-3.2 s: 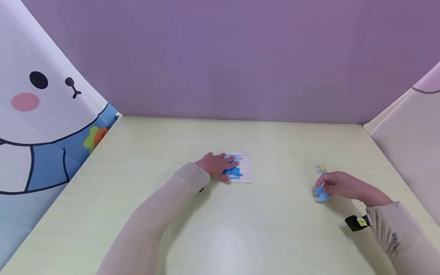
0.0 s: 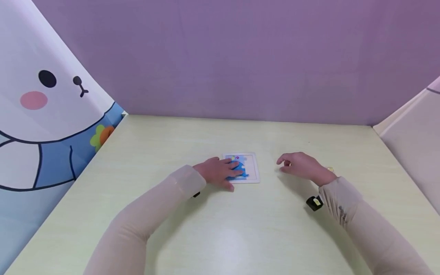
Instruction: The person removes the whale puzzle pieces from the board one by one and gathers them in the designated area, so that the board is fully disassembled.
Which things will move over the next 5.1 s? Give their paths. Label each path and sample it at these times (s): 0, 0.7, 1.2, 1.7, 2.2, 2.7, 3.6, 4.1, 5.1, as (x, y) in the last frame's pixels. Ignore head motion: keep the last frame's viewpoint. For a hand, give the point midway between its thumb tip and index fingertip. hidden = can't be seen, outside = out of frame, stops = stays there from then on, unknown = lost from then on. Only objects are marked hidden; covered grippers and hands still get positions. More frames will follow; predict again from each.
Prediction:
right hand: (278, 168) (258, 163) (248, 160) (247, 160) (246, 161) (246, 162) (240, 160) (240, 161) (241, 157)

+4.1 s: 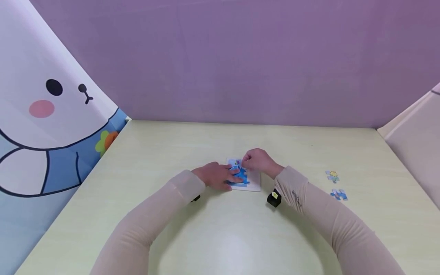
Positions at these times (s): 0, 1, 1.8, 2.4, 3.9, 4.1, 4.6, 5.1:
pale blue puzzle piece with pink spot: (240, 163) (242, 162) (251, 160) (261, 160) (287, 164) (291, 165) (301, 166) (307, 170)
right hand: (242, 165) (243, 161) (253, 158) (266, 160) (292, 164) (296, 166) (305, 166) (311, 170)

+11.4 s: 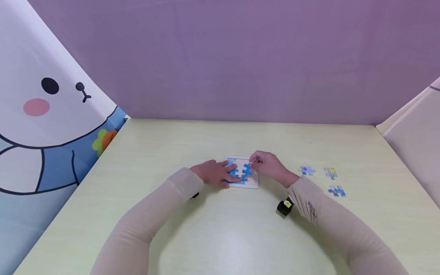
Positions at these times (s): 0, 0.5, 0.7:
bright blue cross-shaped puzzle piece: (247, 170) (260, 168) (267, 168)
right hand: (248, 164) (261, 163) (269, 163)

